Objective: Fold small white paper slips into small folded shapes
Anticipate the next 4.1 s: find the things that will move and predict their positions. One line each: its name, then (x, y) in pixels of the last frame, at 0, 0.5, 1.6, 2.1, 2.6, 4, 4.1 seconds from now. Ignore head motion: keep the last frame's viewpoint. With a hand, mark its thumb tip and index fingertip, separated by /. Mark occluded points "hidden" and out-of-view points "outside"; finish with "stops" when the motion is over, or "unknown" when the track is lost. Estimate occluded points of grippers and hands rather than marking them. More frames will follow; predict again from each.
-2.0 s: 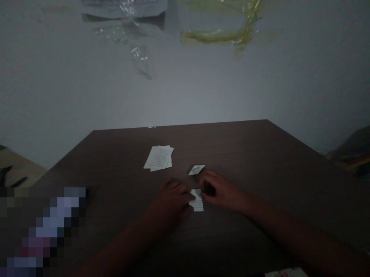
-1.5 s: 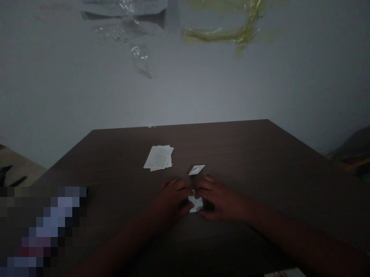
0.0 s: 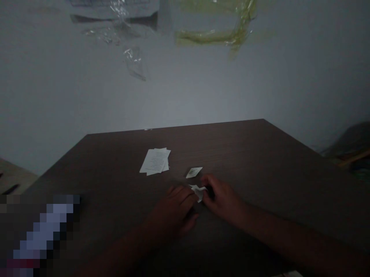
folded white paper slip: (198, 192) (201, 193) (189, 200) (192, 196) stops
left hand: (190, 212)/(199, 204) (194, 220)/(207, 207) (183, 207)/(193, 193) (183, 206)/(190, 208) (183, 213)/(191, 213) stops
right hand: (204, 193)/(198, 186) (203, 188)/(203, 185) (199, 209)/(193, 204) (198, 202)/(197, 207) (201, 197)/(198, 202) (198, 200)/(193, 201) (198, 200)/(194, 199)

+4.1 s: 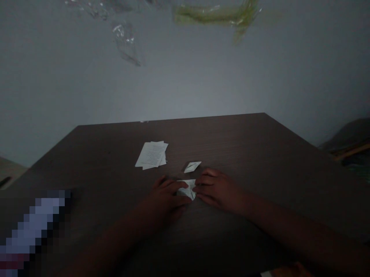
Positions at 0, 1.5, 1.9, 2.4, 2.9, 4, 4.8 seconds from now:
left hand: (179, 205)/(188, 205) (181, 209)/(191, 201) (182, 212)/(191, 202) (177, 205)/(190, 198) (177, 207)/(192, 201) (183, 216)/(196, 203) (180, 218)/(197, 204)
right hand: (195, 194)/(192, 194) (194, 203)/(192, 188) (195, 202)/(191, 189) (195, 202)/(191, 189) (195, 202)/(190, 188) (200, 190)/(193, 179) (201, 184)/(199, 174)

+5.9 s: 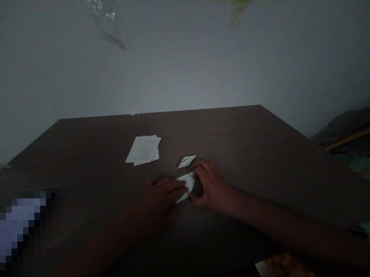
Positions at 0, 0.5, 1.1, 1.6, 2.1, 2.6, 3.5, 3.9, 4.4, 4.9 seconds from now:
left hand: (170, 207)/(189, 193) (170, 209)/(190, 194) (168, 211)/(188, 194) (171, 215)/(191, 198) (169, 200)/(179, 195) (167, 190)/(183, 191) (178, 185)/(180, 190) (179, 185)/(181, 187) (174, 193)/(180, 193) (172, 193)/(182, 194)
right hand: (191, 194)/(190, 181) (197, 177)/(199, 169) (196, 180)/(195, 174) (200, 174)/(197, 171) (198, 195)/(184, 193) (197, 200)/(180, 192) (197, 202)/(184, 205) (194, 206)/(181, 204) (195, 206)/(183, 204) (196, 204)/(182, 201)

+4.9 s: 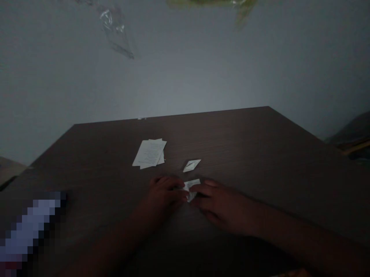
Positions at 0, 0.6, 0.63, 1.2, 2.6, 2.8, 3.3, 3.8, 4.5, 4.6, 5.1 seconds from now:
left hand: (178, 196)/(187, 197) (177, 196)/(187, 197) (177, 196)/(187, 197) (180, 195)/(186, 197) (172, 192)/(181, 193) (176, 197)/(184, 196) (176, 198)/(182, 193) (170, 192)/(181, 192) (170, 191)/(178, 189) (173, 193)/(180, 190) (174, 194)/(178, 186)
right hand: (201, 208)/(187, 205) (199, 208)/(187, 197) (199, 208)/(187, 197) (201, 210)/(188, 209) (203, 204)/(191, 209) (203, 199)/(189, 201) (200, 203)/(184, 200) (201, 204)/(186, 203) (204, 208)/(188, 205) stops

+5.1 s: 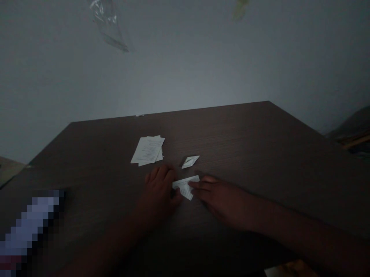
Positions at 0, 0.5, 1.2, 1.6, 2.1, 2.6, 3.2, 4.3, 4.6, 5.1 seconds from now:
folded white paper slip: (186, 187) (189, 186) (188, 186) (187, 187) (186, 187) (188, 186) (193, 199) stops
left hand: (174, 191)/(178, 183) (182, 198)/(188, 189) (179, 196)/(185, 189) (169, 185)/(173, 181) (171, 189)/(174, 183) (178, 190)/(183, 185) (180, 198)/(192, 199) (175, 211)/(193, 201) stops
right hand: (203, 202)/(188, 199) (204, 204)/(187, 202) (202, 206)/(188, 203) (204, 204)/(187, 199) (204, 205)/(188, 202) (201, 206)/(189, 203) (203, 194)/(192, 196) (199, 206)/(195, 205) stops

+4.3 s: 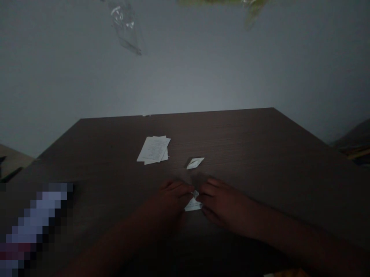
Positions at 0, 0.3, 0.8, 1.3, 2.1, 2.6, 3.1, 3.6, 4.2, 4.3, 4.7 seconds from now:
folded white paper slip: (194, 202) (194, 202) (194, 202) (194, 201) (193, 200) (194, 200) (191, 194) (189, 191) (189, 191) (189, 191) (190, 189)
left hand: (177, 210)/(195, 201) (177, 206)/(195, 201) (178, 208)/(194, 202) (179, 208)/(193, 202) (184, 207)/(196, 203) (185, 200)/(193, 203) (185, 190)/(187, 193) (184, 192)/(190, 187) (177, 194)/(188, 188) (177, 194)/(188, 186) (178, 194)/(187, 182)
right hand: (201, 207)/(196, 205) (200, 206)/(196, 205) (201, 205)/(197, 207) (201, 205)/(198, 207) (197, 209)/(197, 207) (195, 196)/(196, 197) (197, 195)/(192, 195) (194, 206)/(186, 197) (199, 205)/(188, 198) (200, 203)/(188, 196) (199, 203)/(188, 193)

